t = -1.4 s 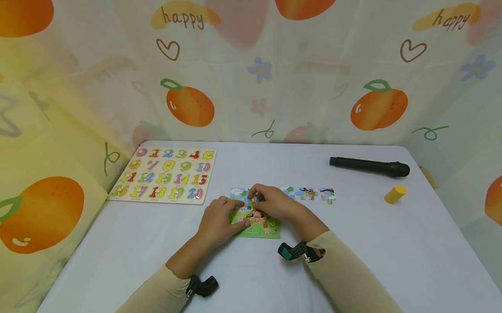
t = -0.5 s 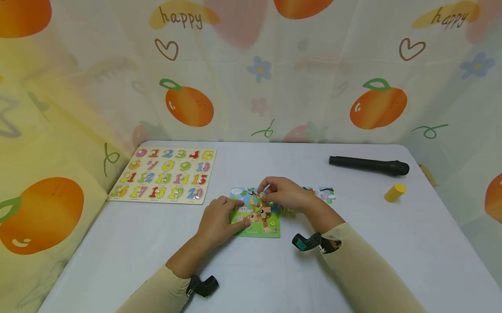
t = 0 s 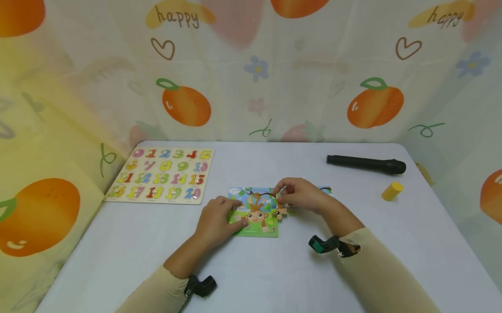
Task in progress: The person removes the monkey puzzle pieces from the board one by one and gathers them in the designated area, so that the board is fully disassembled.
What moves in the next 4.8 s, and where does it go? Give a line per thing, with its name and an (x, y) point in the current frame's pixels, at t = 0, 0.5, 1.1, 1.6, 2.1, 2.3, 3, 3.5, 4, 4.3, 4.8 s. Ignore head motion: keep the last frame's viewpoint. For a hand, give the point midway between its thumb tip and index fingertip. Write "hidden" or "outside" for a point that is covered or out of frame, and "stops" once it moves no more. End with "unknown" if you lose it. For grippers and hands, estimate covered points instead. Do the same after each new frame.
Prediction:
monkey face puzzle piece: (281, 211) (299, 215) (310, 214) stops
left hand: (240, 213) (240, 213) (240, 213) (240, 213) (240, 213) (240, 213) (246, 211) (256, 213) stops
right hand: (271, 197) (291, 200) (301, 201) (300, 200) (303, 198) (301, 194) (270, 195) (257, 205) stops

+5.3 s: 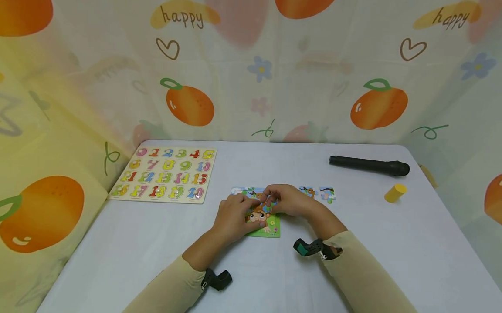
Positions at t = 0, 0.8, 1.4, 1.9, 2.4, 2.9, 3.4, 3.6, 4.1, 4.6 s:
blue-green puzzle piece with monkey ear: (268, 208) (267, 208) (269, 206) (279, 207) (314, 208) (332, 212) stops
left hand: (258, 212) (258, 213) (258, 214) (259, 213) (259, 213) (259, 213) (258, 213) (258, 213) (258, 214) (241, 217)
right hand: (262, 206) (260, 205) (261, 202) (274, 198) (306, 198) (323, 205) (323, 206) (323, 206) (324, 200) (308, 201)

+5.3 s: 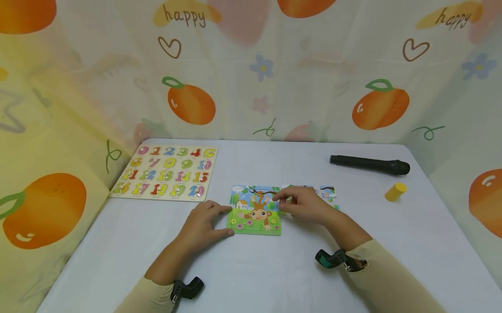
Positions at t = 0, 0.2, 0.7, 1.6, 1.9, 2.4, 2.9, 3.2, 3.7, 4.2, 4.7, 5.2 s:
green corner puzzle piece with flowers: (236, 222) (236, 222) (236, 222) (237, 222) (237, 221) (238, 221) (237, 220) (237, 220) (237, 217) (243, 211) (265, 213) (285, 222)
right hand: (272, 204) (258, 205) (234, 212) (236, 216) (237, 216) (237, 216) (236, 214) (233, 214) (233, 211) (239, 204) (259, 205) (282, 213)

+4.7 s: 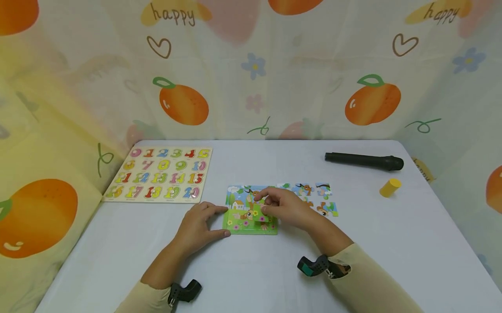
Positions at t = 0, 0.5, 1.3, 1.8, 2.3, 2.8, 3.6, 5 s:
green corner puzzle piece with flowers: (260, 213) (282, 220) (287, 227) stops
left hand: (224, 221) (224, 221) (224, 221) (224, 222) (224, 222) (225, 220) (235, 220) (236, 220)
right hand: (254, 204) (278, 212) (283, 219) (281, 219) (281, 218) (277, 218) (245, 209) (248, 218)

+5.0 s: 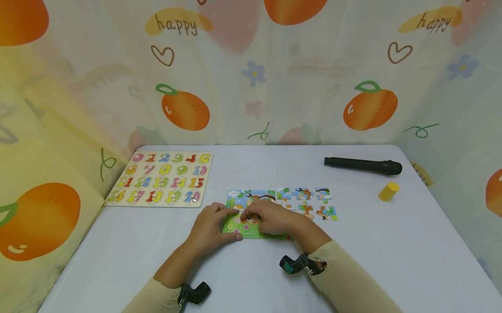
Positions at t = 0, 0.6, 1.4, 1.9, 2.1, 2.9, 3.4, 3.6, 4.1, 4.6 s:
green edge puzzle piece with pink flower: (250, 229) (250, 227) (250, 228) (249, 227) (250, 223) (270, 219) (288, 221) (296, 224) (309, 232) (309, 234)
right hand: (248, 221) (248, 221) (244, 220) (243, 219) (243, 217) (264, 212) (282, 214) (290, 216) (303, 227) (301, 227)

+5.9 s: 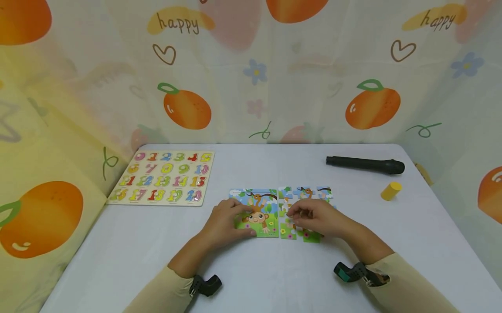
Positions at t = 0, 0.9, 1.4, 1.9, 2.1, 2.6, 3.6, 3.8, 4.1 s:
green corner puzzle piece with monkey hand: (269, 228) (269, 228) (269, 227) (268, 227) (268, 225) (269, 221) (290, 222) (296, 223) (308, 225)
right hand: (287, 219) (262, 215) (259, 220) (261, 222) (261, 221) (261, 219) (282, 217) (289, 218) (299, 220)

